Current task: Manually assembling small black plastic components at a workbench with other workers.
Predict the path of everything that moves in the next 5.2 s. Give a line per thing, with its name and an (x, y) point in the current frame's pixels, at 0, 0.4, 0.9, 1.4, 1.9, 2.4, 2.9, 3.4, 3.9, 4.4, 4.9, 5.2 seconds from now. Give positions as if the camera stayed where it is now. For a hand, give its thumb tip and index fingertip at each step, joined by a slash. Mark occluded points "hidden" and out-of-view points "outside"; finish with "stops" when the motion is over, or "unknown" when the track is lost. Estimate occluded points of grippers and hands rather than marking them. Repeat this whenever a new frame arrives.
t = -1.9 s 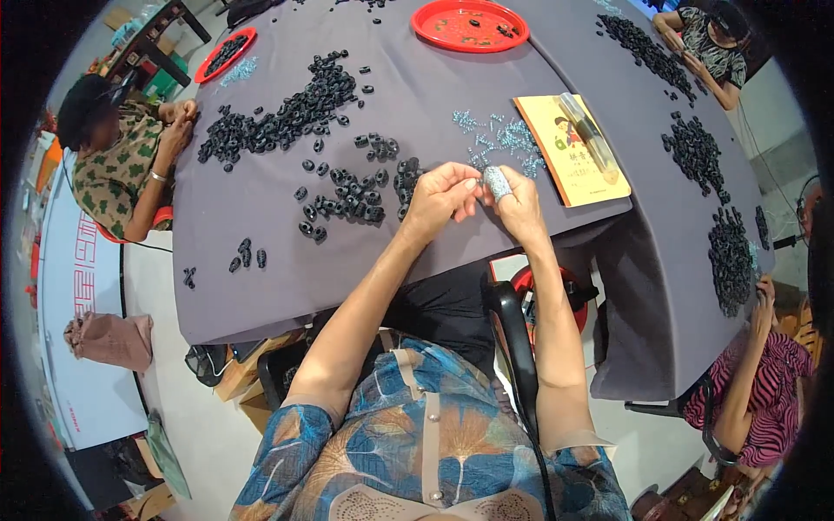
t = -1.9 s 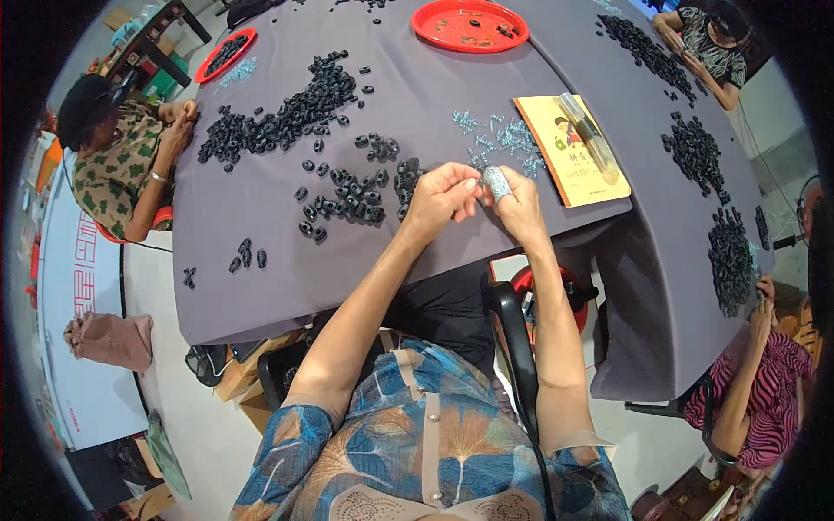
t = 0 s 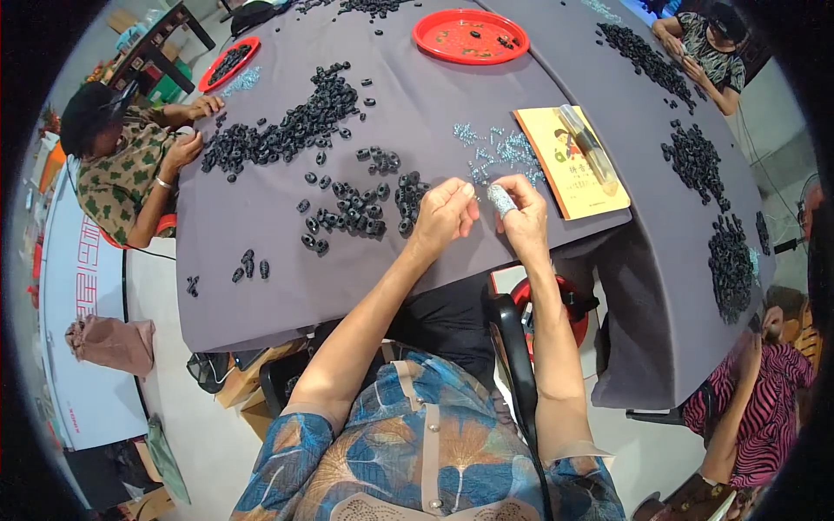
left hand: (470, 186)/(475, 203) (468, 183)/(472, 201) (471, 184)/(475, 203) (469, 182)/(474, 202) (466, 185)/(472, 200) (472, 189)/(480, 186) (499, 204)/(504, 185) (482, 235)/(488, 229) stops
right hand: (492, 191)/(492, 188) (485, 194)/(487, 193) (489, 201)/(486, 195) (489, 200)/(483, 193) (485, 199)/(482, 194) (498, 192)/(500, 188) (520, 194)/(519, 177) (504, 192)/(491, 173) (509, 192)/(493, 172) (505, 191)/(489, 173) (502, 182)/(487, 166) (514, 185)/(497, 168)

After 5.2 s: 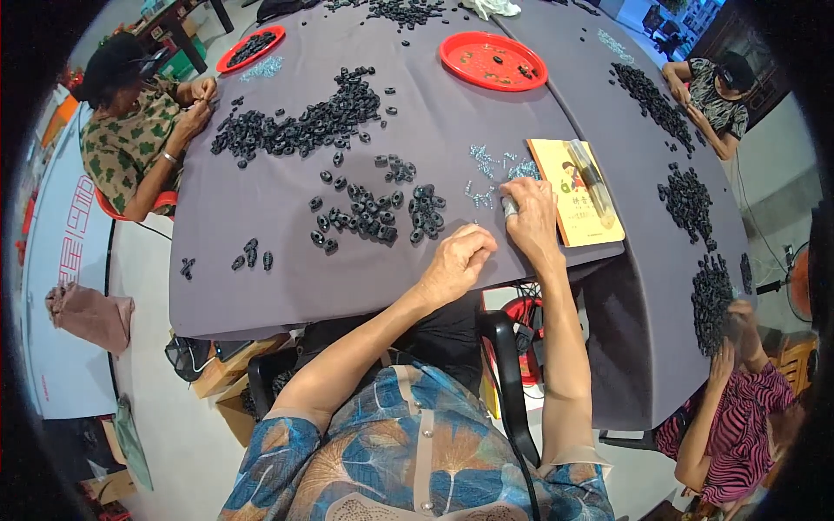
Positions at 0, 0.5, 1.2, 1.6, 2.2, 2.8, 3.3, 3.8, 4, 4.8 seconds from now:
left hand: (485, 251)/(493, 246) (485, 253)/(491, 248) (469, 221)/(468, 208) (475, 222)/(480, 222) (482, 219)/(489, 206) (476, 236)/(482, 225) stops
right hand: (519, 209)/(506, 192) (511, 194)/(497, 180) (499, 206)/(495, 196) (494, 229)/(489, 222) (531, 208)/(520, 188) (529, 196)/(521, 183) (521, 184)/(508, 169) (509, 189)/(495, 178) (515, 191)/(499, 176) (536, 216)/(526, 191)

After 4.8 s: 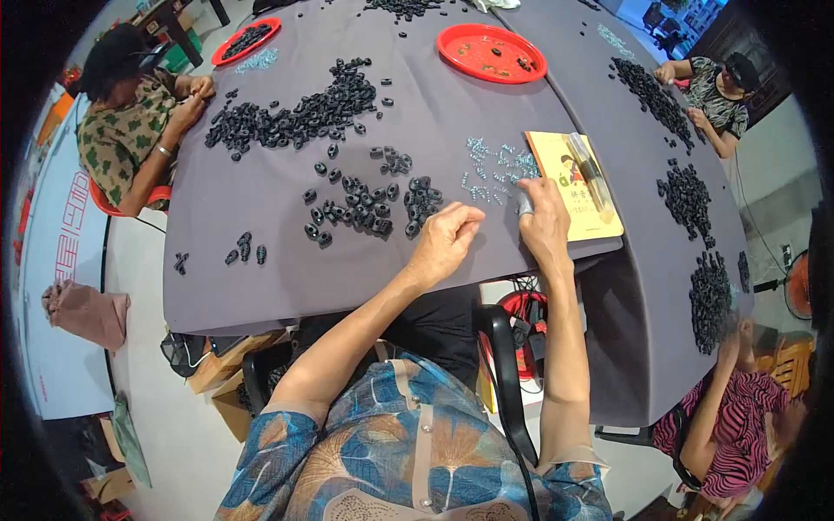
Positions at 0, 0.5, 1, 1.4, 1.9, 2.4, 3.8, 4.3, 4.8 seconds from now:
black oval plastic shell: (311, 232) (311, 232) (311, 232) (311, 232) (311, 232) (311, 232) (311, 233) (313, 229) (363, 233)
small bunch of black oval plastic parts: (245, 250) (245, 250) (245, 250) (245, 250) (264, 254) (252, 248) (239, 261) stops
left hand: (473, 229)/(478, 219) (474, 226)/(479, 216) (475, 222)/(481, 215) (443, 231)/(448, 223) (278, 254)/(247, 225) (254, 253)/(251, 239) (305, 239)/(306, 225) (311, 236)/(316, 225) (356, 233)/(366, 227)
right hand: (534, 209)/(525, 184) (523, 196)/(512, 176) (516, 200)/(512, 182) (487, 213)/(481, 204) (484, 218)/(476, 209) (492, 220)/(487, 208) (481, 206)/(481, 198) (482, 219)/(471, 200) (459, 229)/(447, 213)

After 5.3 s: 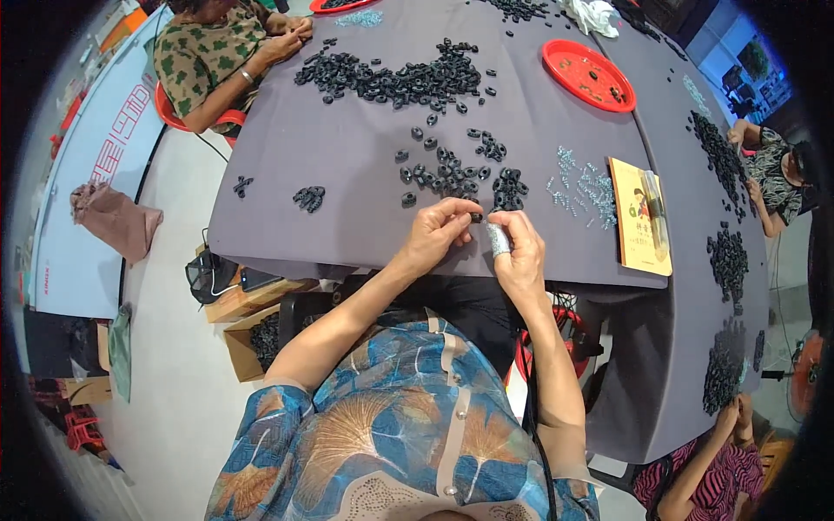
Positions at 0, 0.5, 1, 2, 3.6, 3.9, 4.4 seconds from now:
black oval plastic shell: (476, 216) (473, 225) (475, 227) (422, 200) (403, 199) stops
left hand: (469, 217)/(479, 210) (467, 220)/(476, 215) (468, 223)/(477, 222) (414, 198)/(416, 193) (387, 192)/(397, 184) stops
right hand: (506, 239)/(495, 217) (491, 242)/(486, 228) (481, 240)/(481, 232) (474, 238)/(478, 230) (480, 253)/(467, 237) (505, 191)/(498, 176) (485, 147)/(483, 146)

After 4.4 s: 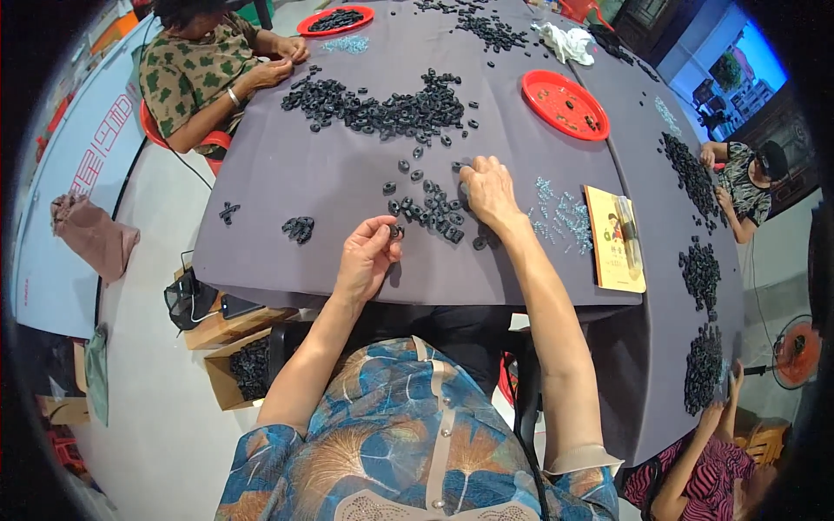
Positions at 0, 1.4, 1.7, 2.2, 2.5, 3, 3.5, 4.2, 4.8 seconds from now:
black oval plastic shell: (396, 232) (454, 248) (454, 249) (455, 249) (453, 250) (452, 248) (449, 256) stops
left hand: (381, 227)/(390, 220) (446, 241)/(450, 239) (447, 242)/(453, 238) (448, 245)/(453, 239) (449, 248)/(452, 243) (449, 245)/(451, 238) (443, 249)/(444, 233) (442, 251)/(443, 239) (442, 249)/(443, 242)
right hand: (467, 180)/(466, 179) (466, 264)/(462, 245) (468, 269)/(462, 245) (467, 269)/(463, 246) (463, 268)/(461, 246) (462, 266)/(462, 244) (446, 270)/(446, 243) stops

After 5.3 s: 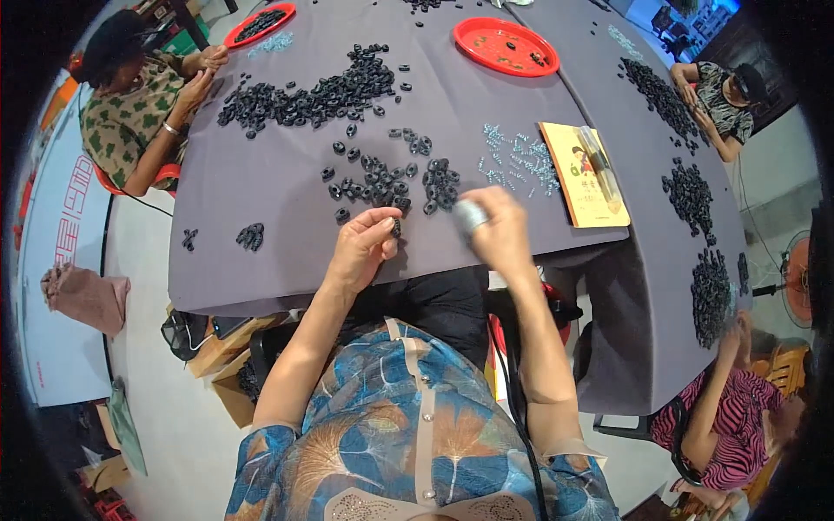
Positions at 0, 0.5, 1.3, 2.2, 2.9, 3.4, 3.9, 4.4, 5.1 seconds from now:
black oval plastic shell: (396, 228) (399, 226) (414, 228) hidden hidden hidden hidden hidden hidden
left hand: (390, 220)/(397, 211) (391, 216)/(400, 214) (404, 218)/(411, 221) (217, 295)/(218, 308) (239, 316)/(235, 330) (347, 214)/(338, 203) (336, 167)/(334, 166) (361, 124)/(353, 123) (382, 145)/(377, 139)
right hand: (476, 213)/(469, 197) (544, 197)/(543, 186) (426, 225)/(419, 220) (438, 211)/(435, 216) (423, 225)/(419, 223) (419, 230)/(416, 227) (432, 238)/(418, 225) (419, 236)/(415, 228) (423, 239)/(417, 229)

